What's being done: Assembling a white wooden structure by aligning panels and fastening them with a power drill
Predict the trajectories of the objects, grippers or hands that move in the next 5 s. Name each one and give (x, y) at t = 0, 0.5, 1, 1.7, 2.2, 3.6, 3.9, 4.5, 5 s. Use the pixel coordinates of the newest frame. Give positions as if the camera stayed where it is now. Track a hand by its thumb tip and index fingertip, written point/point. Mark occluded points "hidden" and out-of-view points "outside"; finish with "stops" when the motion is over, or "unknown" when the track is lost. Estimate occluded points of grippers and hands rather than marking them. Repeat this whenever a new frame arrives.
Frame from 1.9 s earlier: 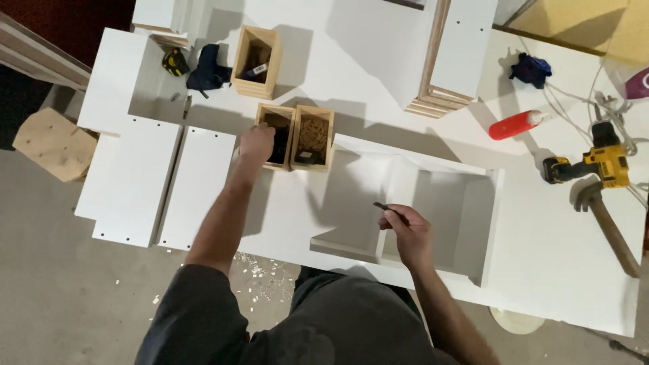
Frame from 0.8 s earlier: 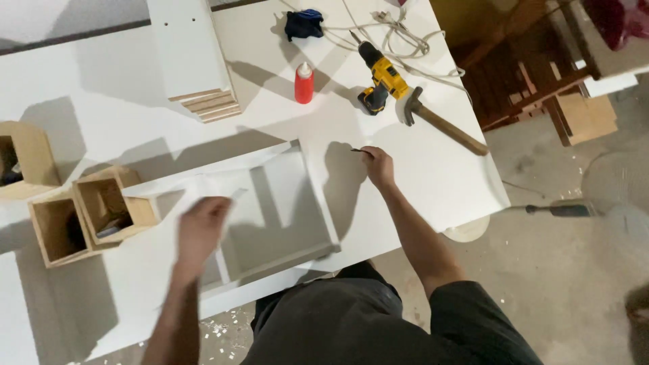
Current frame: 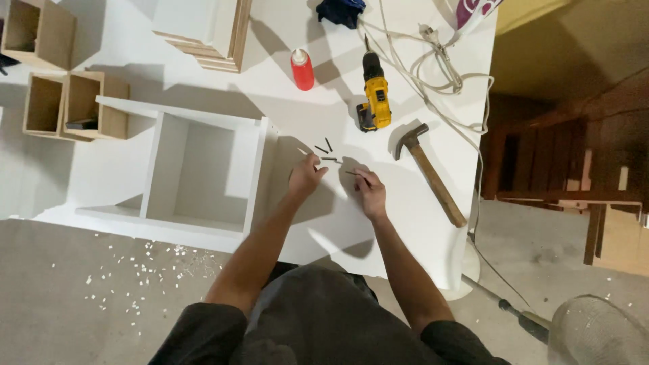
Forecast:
black screw: (352, 173) (278, 237) (260, 241) stops
black screw: (329, 159) (329, 159) (329, 159) (329, 159) (328, 161) (264, 235) stops
black screw: (321, 149) (321, 149) (321, 149) (321, 149) (321, 149) (321, 149) (320, 153) (281, 138) (279, 137)
left hand: (327, 171)/(320, 165) (232, 241)/(235, 221) (245, 240)/(261, 221) (247, 238)/(261, 219) (245, 239)/(259, 221) (248, 250)/(258, 224) (257, 201)/(242, 176) (265, 168)/(257, 150) (265, 168)/(258, 150)
right hand: (358, 176)/(356, 171) (290, 238)/(290, 232) (274, 234)/(276, 231) (272, 228)/(273, 236) (334, 161)/(334, 158) (309, 188)/(315, 182) (322, 157)/(325, 154) (288, 138)/(290, 136) (287, 131)/(284, 144)

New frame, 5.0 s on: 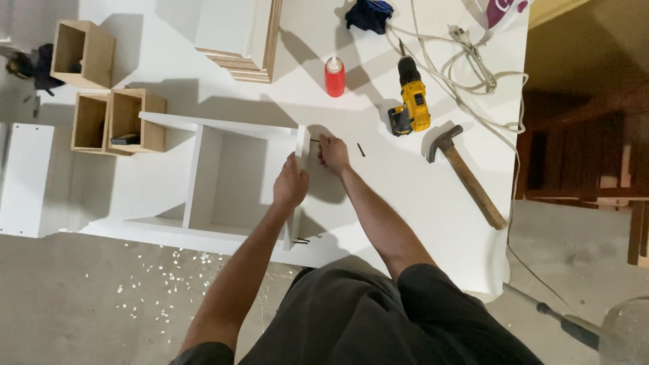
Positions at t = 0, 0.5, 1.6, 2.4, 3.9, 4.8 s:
yellow and black cordless drill: (415, 102) (415, 102) (415, 102) (416, 107) (382, 143) (381, 142)
black screw: (361, 149) (353, 142) (313, 134) stops
right hand: (322, 135)/(319, 148) (362, 152)/(358, 146) (322, 124)/(320, 140) (394, 109)/(398, 114) (365, 155)/(369, 159) (369, 153)/(372, 157)

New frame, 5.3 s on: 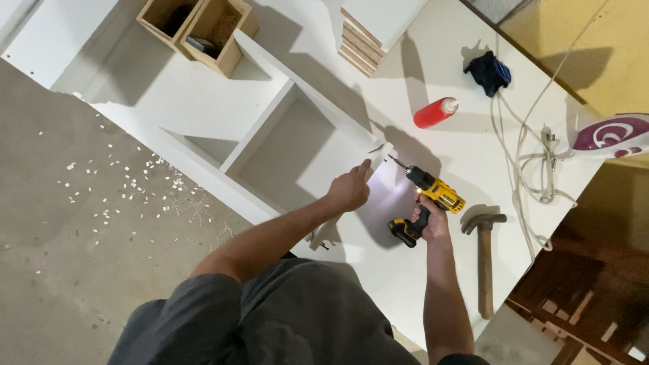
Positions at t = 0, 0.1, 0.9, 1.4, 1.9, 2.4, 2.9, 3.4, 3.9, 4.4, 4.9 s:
yellow and black cordless drill: (438, 193) (438, 193) (435, 193) (435, 193) (447, 195) (407, 257) (375, 287) (371, 289) (373, 284) stops
left hand: (364, 188)/(368, 162) (363, 187)/(368, 162) (364, 145)/(375, 132) (369, 148)/(372, 139) (370, 146)/(375, 136) (308, 240)/(334, 210) (304, 243)/(331, 226) (305, 238)/(326, 219) (305, 239)/(326, 220) (306, 239)/(328, 222) (306, 242)/(327, 227)
right hand: (420, 193)/(418, 197) (420, 193)/(417, 197) (417, 195)/(414, 199) (415, 195)/(414, 201) (425, 197)/(428, 203) (388, 259)/(389, 265) (354, 289)/(356, 294) (352, 288)/(354, 292) (353, 285)/(354, 287) stops

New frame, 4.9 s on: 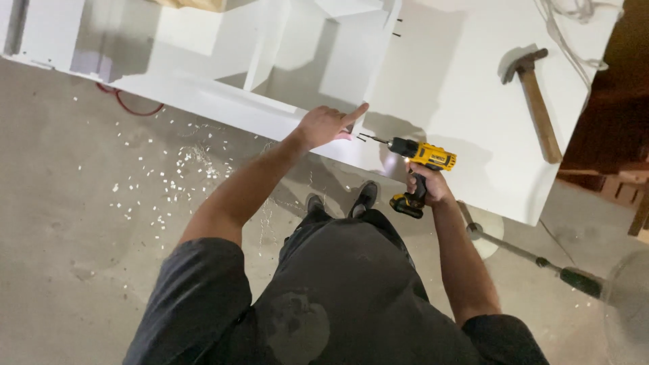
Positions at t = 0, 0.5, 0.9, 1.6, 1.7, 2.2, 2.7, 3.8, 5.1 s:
yellow and black cordless drill: (429, 156) (428, 154) (428, 153) (426, 153) (425, 154) (423, 155) (420, 159) (421, 156) (414, 156)
left hand: (348, 139)/(365, 105) (350, 139)/(365, 104) (350, 137)/(366, 103) (352, 137)/(367, 104) (351, 137)/(366, 103) (345, 141)/(371, 110) (349, 140)/(367, 117) (337, 145)/(358, 127) (336, 148)/(360, 126)
right hand: (410, 164)/(407, 169) (410, 162)/(406, 167) (409, 161)/(406, 167) (408, 162)/(405, 167) (407, 162)/(404, 167) (403, 163)/(402, 167) (400, 168)/(396, 168) (397, 166)/(403, 178) (390, 166)/(397, 172)

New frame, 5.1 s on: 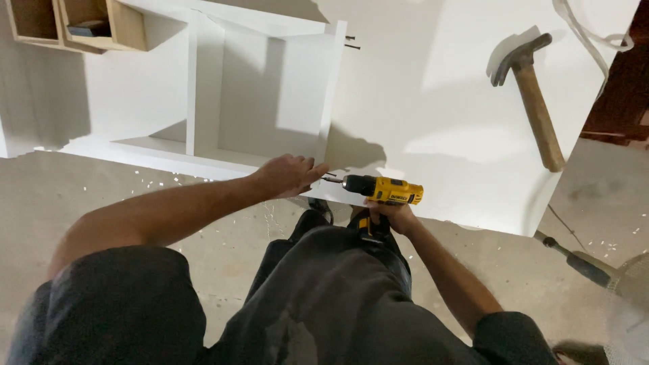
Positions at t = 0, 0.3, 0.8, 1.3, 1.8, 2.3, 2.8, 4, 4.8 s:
yellow and black cordless drill: (391, 191) (391, 188) (392, 190) (390, 187) (386, 202) (393, 229) (454, 193) (433, 64) (434, 61)
left hand: (308, 185)/(328, 162) (308, 184)/(328, 163) (307, 185)/(326, 163) (307, 184)/(326, 161) (310, 181)/(322, 156) (314, 179)/(326, 153) (303, 90)/(307, 73) (350, 56)/(346, 31) (350, 57)/(344, 28)
right hand: (366, 204)/(374, 210) (364, 204)/(373, 217) (364, 203)/(373, 213) (365, 200)/(373, 214) (360, 206)/(363, 228) (369, 230)/(371, 251) (419, 196)/(422, 206) (402, 77)/(411, 81) (404, 75)/(412, 84)

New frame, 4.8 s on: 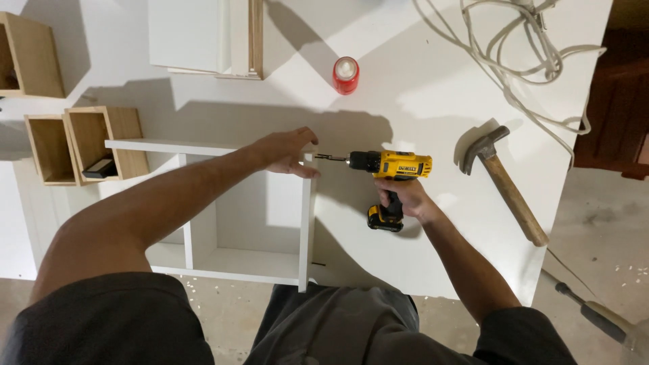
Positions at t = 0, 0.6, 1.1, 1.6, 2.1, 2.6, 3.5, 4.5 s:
yellow and black cordless drill: (399, 166) (396, 167) (393, 166) (391, 165) (389, 163) (390, 164) (388, 160) (434, 242)
left hand: (319, 179)/(314, 145) (320, 179)/(314, 142) (319, 178)/(314, 143) (319, 179)/(315, 141) (319, 177)/(315, 142) (318, 178)/(314, 143) (315, 172)/(311, 136) (402, 224)/(417, 210)
right hand: (374, 179)/(381, 188) (370, 181)/(379, 194) (369, 182)/(376, 190) (365, 181)/(374, 189) (363, 178)/(373, 190) (362, 178)/(373, 190) (364, 177)/(374, 179) (415, 230)/(428, 216)

